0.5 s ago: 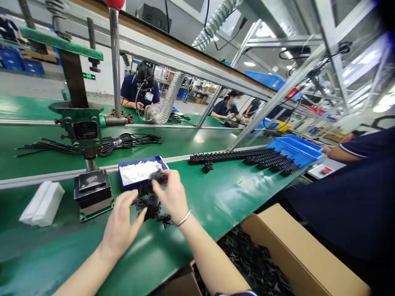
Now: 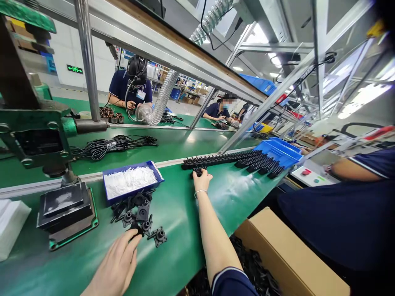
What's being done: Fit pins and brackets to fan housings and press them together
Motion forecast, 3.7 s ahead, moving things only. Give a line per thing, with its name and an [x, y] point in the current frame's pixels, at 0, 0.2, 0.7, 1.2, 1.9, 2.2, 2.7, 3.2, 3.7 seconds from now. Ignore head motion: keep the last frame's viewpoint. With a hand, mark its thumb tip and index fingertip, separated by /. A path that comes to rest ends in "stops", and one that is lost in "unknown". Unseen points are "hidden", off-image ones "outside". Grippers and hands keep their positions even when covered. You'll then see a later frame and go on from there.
black fan housing with bracket: [199, 171] [203, 169] [205, 173] [206, 170] [208, 169] [208, 169] [204, 176] stops
black plastic bracket: [159, 236] [159, 236] [159, 236] [159, 236] [159, 236] [159, 236] [159, 236] [152, 252] [107, 283]
left hand: [132, 250]/[141, 236] [132, 249]/[141, 237] [130, 250]/[141, 237] [131, 251]/[142, 239] [134, 256]/[142, 240] [133, 253]/[143, 239] [131, 252]/[143, 238] outside outside
right hand: [196, 169]/[200, 169] [202, 166]/[207, 166] [181, 184]/[186, 179] [204, 168]/[212, 167] unknown

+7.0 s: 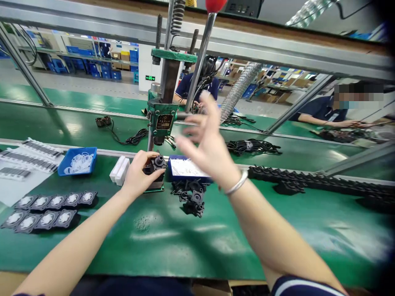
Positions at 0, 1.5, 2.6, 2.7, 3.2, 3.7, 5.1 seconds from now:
black fan housing with white impeller: [154, 168] [306, 189] [289, 192] stops
black plastic bracket: [158, 162] [308, 183] hidden hidden [290, 187] stops
black fan housing with white impeller: [88, 198] [88, 198] [88, 198] [88, 198] [88, 198] hidden [141, 220]
black plastic bracket: hidden [188, 207] [203, 196] [190, 203] [156, 213] [172, 207] [156, 231]
right hand: [177, 140]/[204, 91] [300, 185]/[312, 188] [196, 195]/[198, 194] [181, 201]/[182, 199] [156, 207]/[157, 208] [164, 206]/[167, 207] [146, 223]/[148, 217]

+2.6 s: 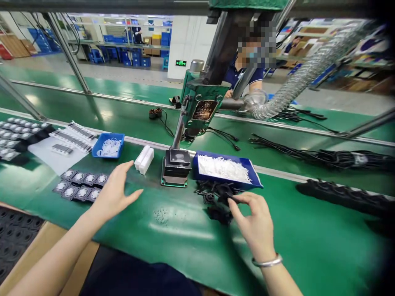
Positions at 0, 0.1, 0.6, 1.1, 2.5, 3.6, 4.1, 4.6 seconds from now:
press lever with red knob: [262, 48] [262, 48] [262, 48] [262, 48] [262, 48] outside [334, 27] [394, 83]
black fan housing with white impeller: [114, 180] [114, 180] [114, 180] hidden [161, 212] [173, 152] [175, 146] [176, 147]
black plastic bracket: [231, 200] [214, 204] [175, 205] [192, 203] [171, 219] [178, 145] stops
left hand: [141, 186]/[135, 161] [157, 186]/[152, 156] [170, 184]/[166, 149] [144, 176]/[143, 148] [170, 224]/[171, 200] [184, 157]/[181, 144] [187, 152]/[183, 142] [186, 151]/[182, 142]
right hand: [227, 201]/[230, 199] [208, 204]/[210, 202] [177, 202]/[178, 204] [187, 204]/[190, 205] [166, 218]/[170, 212] outside unknown

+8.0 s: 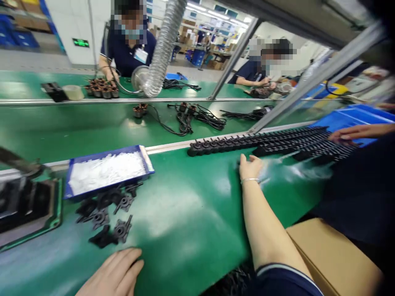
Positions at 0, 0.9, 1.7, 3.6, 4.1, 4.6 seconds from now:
black plastic bracket: hidden [110, 223] outside outside outside outside
right hand: [241, 152]/[245, 155] [104, 225]/[127, 210] [44, 295]/[47, 287] unknown

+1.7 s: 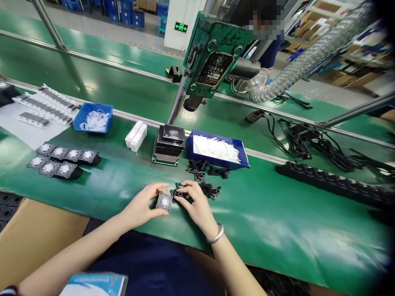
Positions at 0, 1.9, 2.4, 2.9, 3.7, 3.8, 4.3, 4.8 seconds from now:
press lever with red knob: [272, 29] outside outside outside outside stops
black fan housing with white impeller: [164, 201] [174, 122] [173, 121] [171, 121] [218, 169] [255, 174] [280, 193] [280, 193]
black plastic bracket: [182, 194] [178, 115] [178, 115] [176, 114] [220, 163] [257, 169] [287, 190] [287, 190]
black fan housing with white impeller: [89, 155] [89, 155] [89, 155] [89, 155] [89, 155] [89, 155] [116, 166] [161, 188]
black plastic bracket: [207, 190] [207, 190] [207, 190] [207, 190] [207, 190] [207, 190] [207, 190] [179, 190]
left hand: [166, 212]/[167, 186] [184, 129]/[179, 117] [183, 130]/[177, 118] [182, 129]/[177, 117] [168, 175]/[169, 151] [132, 163]/[132, 144] [119, 173]/[122, 162] [164, 194]/[167, 181]

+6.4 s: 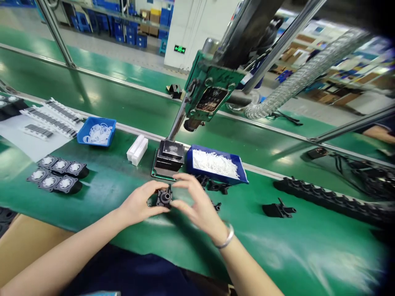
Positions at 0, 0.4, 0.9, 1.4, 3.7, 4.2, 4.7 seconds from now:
press lever with red knob: [287, 41] [314, 14] outside outside stops
black fan housing with white impeller: [275, 211] [275, 211] hidden hidden hidden [387, 224] outside
black plastic bracket: [283, 209] [283, 209] hidden hidden hidden outside outside
black fan housing with white impeller: [160, 200] [176, 141] [179, 139] [194, 152] hidden [373, 220] outside
black plastic bracket: [165, 197] [177, 135] [179, 134] [189, 143] hidden [380, 216] outside
left hand: [168, 205]/[168, 186] [184, 146]/[179, 132] [185, 145]/[180, 133] [188, 153]/[183, 139] unknown

